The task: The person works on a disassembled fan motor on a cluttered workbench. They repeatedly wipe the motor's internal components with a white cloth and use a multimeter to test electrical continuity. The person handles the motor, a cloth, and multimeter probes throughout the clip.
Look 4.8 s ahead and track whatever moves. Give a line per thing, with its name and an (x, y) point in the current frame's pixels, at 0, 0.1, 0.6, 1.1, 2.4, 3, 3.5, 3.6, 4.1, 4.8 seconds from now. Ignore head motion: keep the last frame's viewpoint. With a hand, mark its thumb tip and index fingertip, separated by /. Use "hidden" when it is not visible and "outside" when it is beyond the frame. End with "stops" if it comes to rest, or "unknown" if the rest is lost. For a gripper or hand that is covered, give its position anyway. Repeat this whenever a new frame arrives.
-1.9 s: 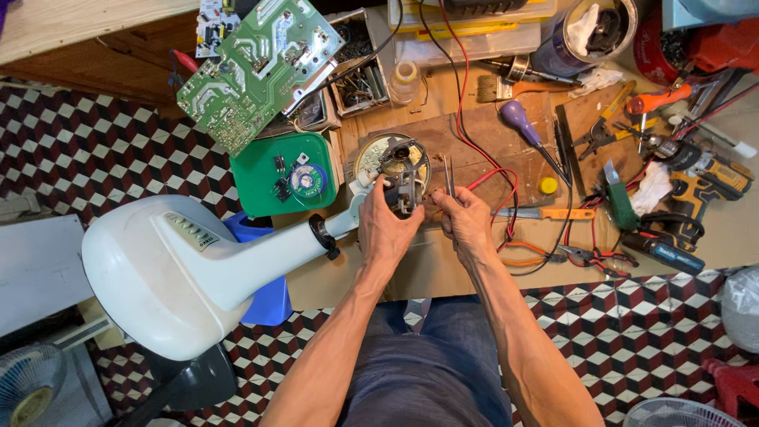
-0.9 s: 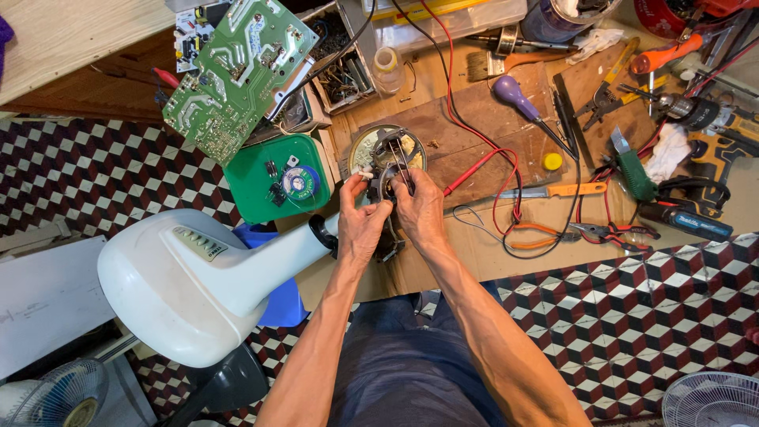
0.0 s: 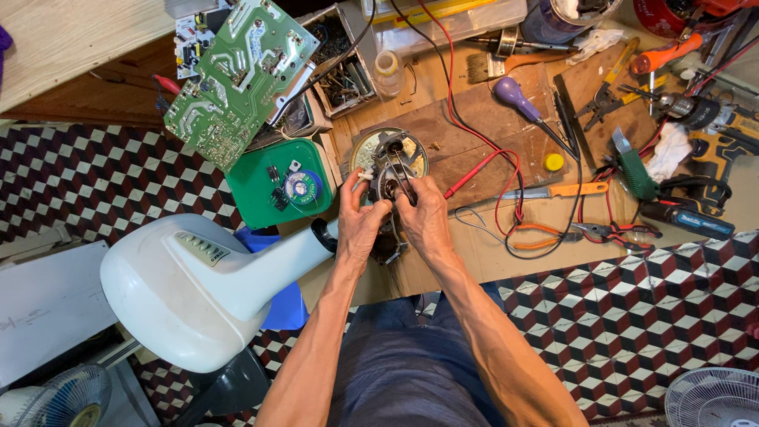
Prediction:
metal tweezers: (401, 176) (402, 174) (399, 179) (391, 185) (393, 180) (438, 173) (475, 167) (462, 173) (399, 174) (472, 130)
left hand: (386, 202)/(357, 169) (386, 202)/(358, 169) (387, 200)/(356, 169) (384, 200)/(360, 168) (381, 195)/(365, 165) (378, 193)/(361, 163) (371, 187)/(360, 161) (373, 188)/(360, 161) (380, 193)/(363, 166) (381, 197)/(355, 169)
right hand: (400, 191)/(404, 189) (402, 189)/(405, 187) (398, 186)/(401, 178) (395, 194)/(397, 188) (398, 192)/(402, 182) (408, 177)/(414, 169) (457, 182)/(457, 186) (444, 184)/(445, 187) (398, 187)/(399, 177) (466, 148)/(469, 146)

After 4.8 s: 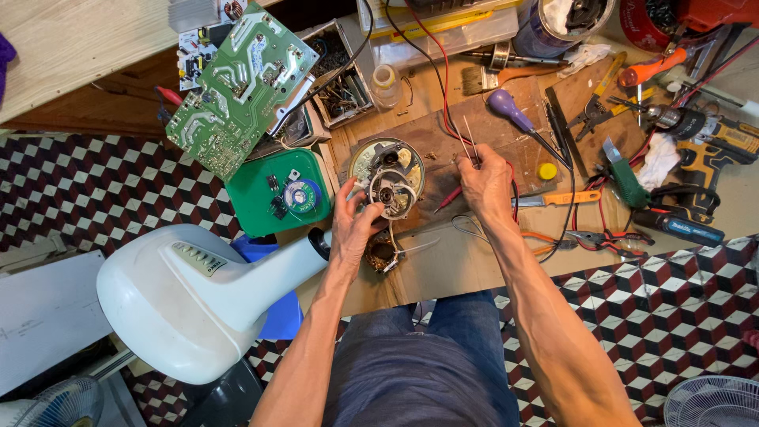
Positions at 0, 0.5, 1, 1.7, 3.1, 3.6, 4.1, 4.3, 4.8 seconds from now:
metal fan motor housing: (389, 195) (394, 193) (392, 195) (404, 201) stops
metal tweezers: (467, 140) (458, 172) (605, 98) hidden (647, 193) (646, 131) (689, 105) (700, 107) (681, 109)
stained white cloth: (585, 57) (585, 57) (585, 57) (585, 57) (539, 167) (543, 142) (559, 144) (553, 145) (552, 150)
left hand: (379, 205)/(353, 178) (385, 207)/(353, 179) (423, 210)/(374, 185) (468, 243)/(415, 234) (579, 206)/(559, 163) (608, 187)/(565, 162) (606, 209)/(614, 184) (577, 191)/(568, 170) (564, 186)/(541, 152)
right hand: (462, 158)/(465, 156) (467, 184)/(468, 182) (601, 117)/(611, 116) (671, 33)/(676, 42) (625, 214)/(625, 180) (647, 158)/(646, 171) (654, 140)/(644, 147) (663, 137)/(648, 148) (650, 140)/(638, 151)

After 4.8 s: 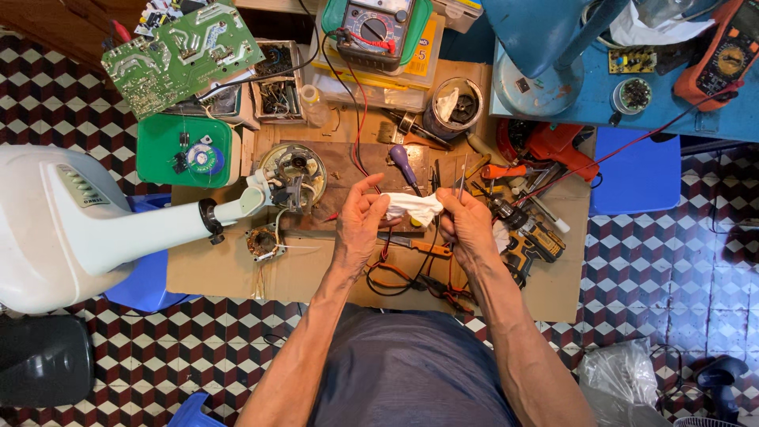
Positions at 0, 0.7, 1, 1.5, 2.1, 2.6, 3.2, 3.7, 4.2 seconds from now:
metal tweezers: (459, 178) (431, 207) (434, 204) (450, 182) (423, 189) (439, 185) (459, 116) (453, 120) hidden
stained white cloth: (414, 208) (410, 216) (417, 215) (410, 213) (410, 209) (417, 218) (489, 122) (483, 126) (477, 130)
small white cloth scrap: hidden hidden hidden hidden hidden hidden (383, 234) (362, 238) (363, 218)
left hand: (385, 197)/(381, 176) (387, 196)/(387, 172) (400, 199)/(402, 195) (393, 192)/(395, 188) (397, 181)/(398, 181) (405, 182)/(405, 181) (374, 220)/(379, 220) (353, 229)/(357, 229) (352, 221)/(357, 218)
right hand: (441, 191)/(437, 198) (413, 220)/(409, 214) (415, 216)/(414, 210) (426, 188)/(422, 192) (413, 206)/(411, 203) (420, 201)/(421, 203) (456, 131)/(459, 128) (448, 126)/(458, 120) (449, 137)/(449, 123)

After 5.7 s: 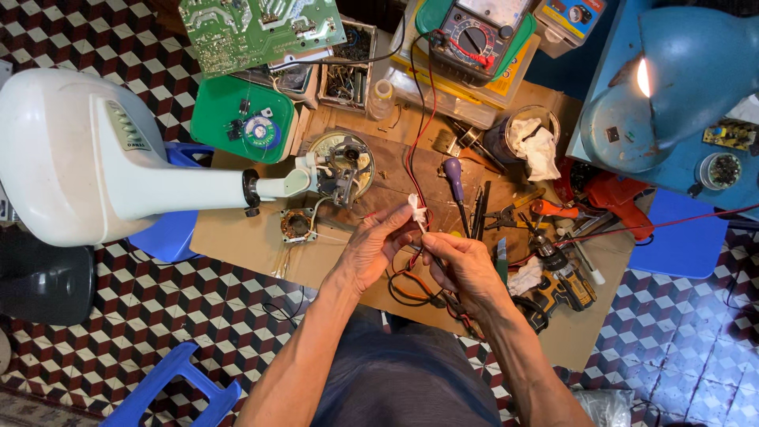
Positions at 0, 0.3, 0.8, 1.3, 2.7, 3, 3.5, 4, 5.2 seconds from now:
metal tweezers: (423, 230) (409, 197) (410, 171) (409, 162) (467, 103) (466, 108) (463, 117) (461, 104) (374, 195)
small white cloth scrap: (416, 210) (396, 172) (402, 152) (403, 143) hidden hidden (453, 110) (448, 95) (357, 186)
small clear plastic bottle: (381, 98) (381, 98) (381, 98) (381, 98) (435, 89) (446, 80) (427, 103) (379, 80) (413, 82)
left hand: (401, 212)/(412, 207) (389, 176)/(395, 171) (392, 160)/(397, 152) (392, 146)/(400, 141) (413, 109)/(438, 67) (419, 94)/(450, 60) (414, 130)/(422, 89) (388, 107)/(374, 74) (345, 192)/(320, 168)
right hand: (431, 236)/(425, 252) (424, 216)/(413, 220) (413, 184)/(404, 189) (415, 175)/(408, 182) (453, 126)/(472, 128) (457, 124)/(477, 129) (475, 139)/(482, 142) (466, 116)/(472, 120) (380, 204)/(390, 213)

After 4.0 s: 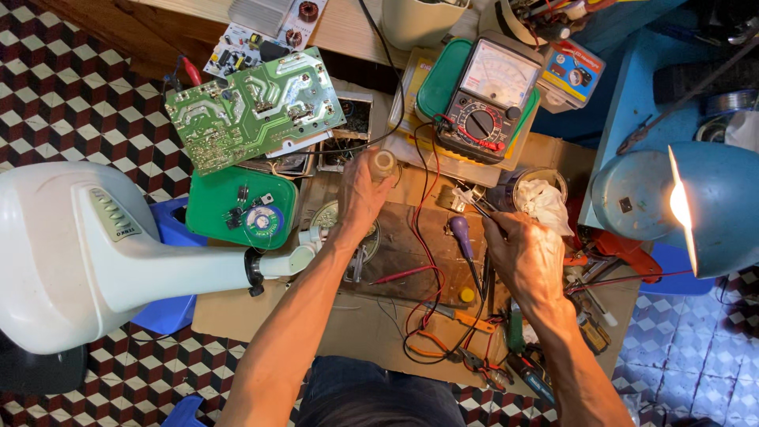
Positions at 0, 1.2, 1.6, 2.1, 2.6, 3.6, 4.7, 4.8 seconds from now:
metal tweezers: (477, 204) (385, 275) (381, 273) (375, 273) (378, 274) (374, 267) hidden hidden
small white cloth scrap: (461, 193) (367, 269) (368, 266) (363, 268) (364, 263) (363, 258) stops
small clear plastic bottle: (383, 166) (424, 180) stops
left hand: (393, 180)/(376, 149) (356, 279)/(326, 249) (361, 280)/(328, 248) (361, 278)/(331, 244) (363, 275)/(333, 239) stops
right hand: (484, 220)/(488, 219) (392, 285)/(402, 291) (386, 282)/(389, 283) (381, 283)/(387, 285) (382, 283)/(389, 288) (378, 270)/(379, 281) (376, 275)/(377, 257) (383, 280)/(378, 261)

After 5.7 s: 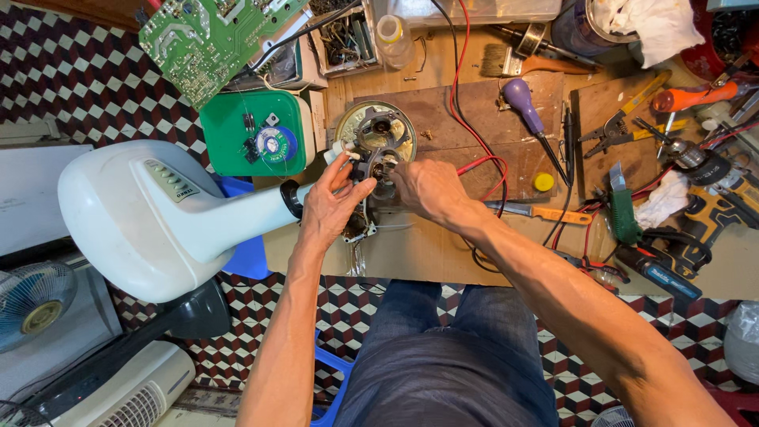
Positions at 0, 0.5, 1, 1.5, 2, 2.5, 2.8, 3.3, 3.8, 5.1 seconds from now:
metal tweezers: hidden hidden hidden (404, 178) (390, 180) (387, 171) hidden hidden hidden (398, 181)
right hand: (399, 184)/(402, 181) (394, 184)/(402, 180) (400, 195)/(401, 179) (404, 184)/(401, 191) (399, 182)/(397, 193) (395, 179)/(398, 184) (384, 177)/(392, 178) (395, 184)/(402, 183) (391, 182)/(399, 182) (413, 189)/(414, 196)

